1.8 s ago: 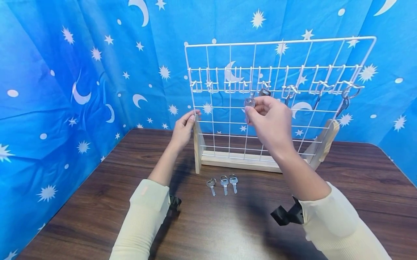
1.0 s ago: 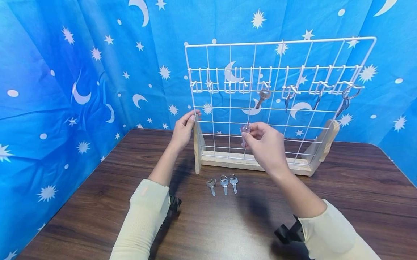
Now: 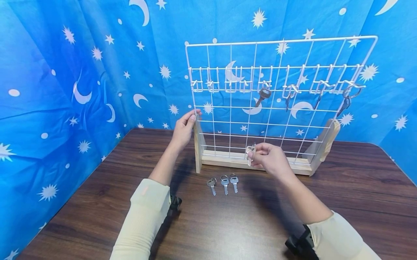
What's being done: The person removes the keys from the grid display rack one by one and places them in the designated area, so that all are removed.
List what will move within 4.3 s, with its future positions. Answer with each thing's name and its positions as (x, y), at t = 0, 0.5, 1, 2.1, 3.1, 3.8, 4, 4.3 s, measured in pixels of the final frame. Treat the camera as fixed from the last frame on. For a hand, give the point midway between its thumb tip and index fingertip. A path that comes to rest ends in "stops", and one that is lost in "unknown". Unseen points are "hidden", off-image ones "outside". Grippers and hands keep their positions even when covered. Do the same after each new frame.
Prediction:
silver key with ring: (250, 154) (249, 163) (245, 171) (244, 181) stops
right hand: (252, 153) (250, 162) (248, 172) (246, 181) (247, 182) (248, 179) (250, 170) (249, 148)

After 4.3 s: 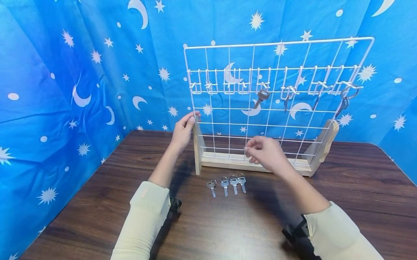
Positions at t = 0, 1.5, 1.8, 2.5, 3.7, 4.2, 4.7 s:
silver key with ring: (262, 97) (261, 102) (262, 102) (266, 105) (271, 102) (275, 112) (274, 125)
right hand: (248, 150) (263, 94) (263, 96) (265, 105) (270, 104) (273, 114) (273, 127)

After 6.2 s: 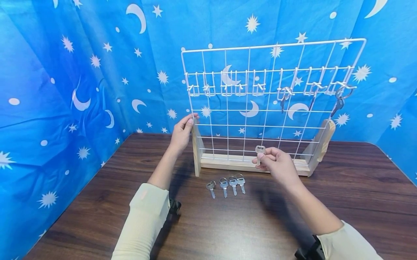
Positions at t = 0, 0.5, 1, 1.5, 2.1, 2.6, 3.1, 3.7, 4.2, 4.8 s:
silver key with ring: (259, 153) (258, 158) (257, 163) (255, 170) (255, 174) (253, 178) (254, 183) stops
right hand: (261, 156) (261, 160) (259, 165) (256, 172) (257, 176) (255, 181) (256, 184) stops

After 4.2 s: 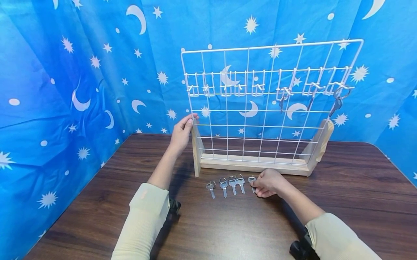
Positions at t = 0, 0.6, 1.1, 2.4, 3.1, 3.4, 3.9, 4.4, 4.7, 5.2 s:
silver key with ring: (282, 103) (282, 103) (282, 103) (284, 102) (284, 105) (285, 105) (287, 104) (291, 102) (293, 103) (292, 110)
right hand: (255, 185) (256, 184) (271, 143) (284, 100) (288, 100) (289, 100) (292, 99) (297, 97) (299, 98) (298, 107)

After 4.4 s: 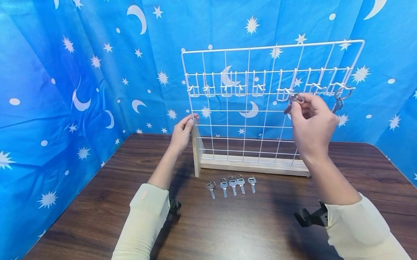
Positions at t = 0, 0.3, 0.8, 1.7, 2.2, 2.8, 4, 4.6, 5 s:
silver key with ring: (292, 103) (294, 103) (292, 111) (288, 133) (281, 142) (278, 147) (268, 167) (265, 175) (263, 181)
right hand: (297, 97) (299, 98) (299, 107) (293, 130) (286, 139) (282, 146) (270, 165) (266, 174) (265, 181)

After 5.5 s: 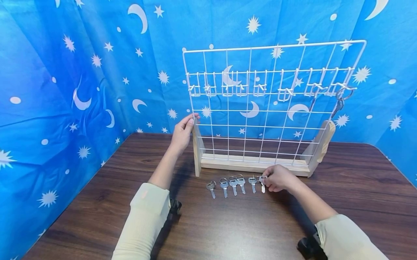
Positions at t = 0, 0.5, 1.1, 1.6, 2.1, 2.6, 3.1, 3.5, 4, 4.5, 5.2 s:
right hand: (265, 182) (266, 183) (268, 184) (268, 184) (268, 184) (272, 168) (283, 145) (302, 122) (314, 104) (315, 94) (316, 97)

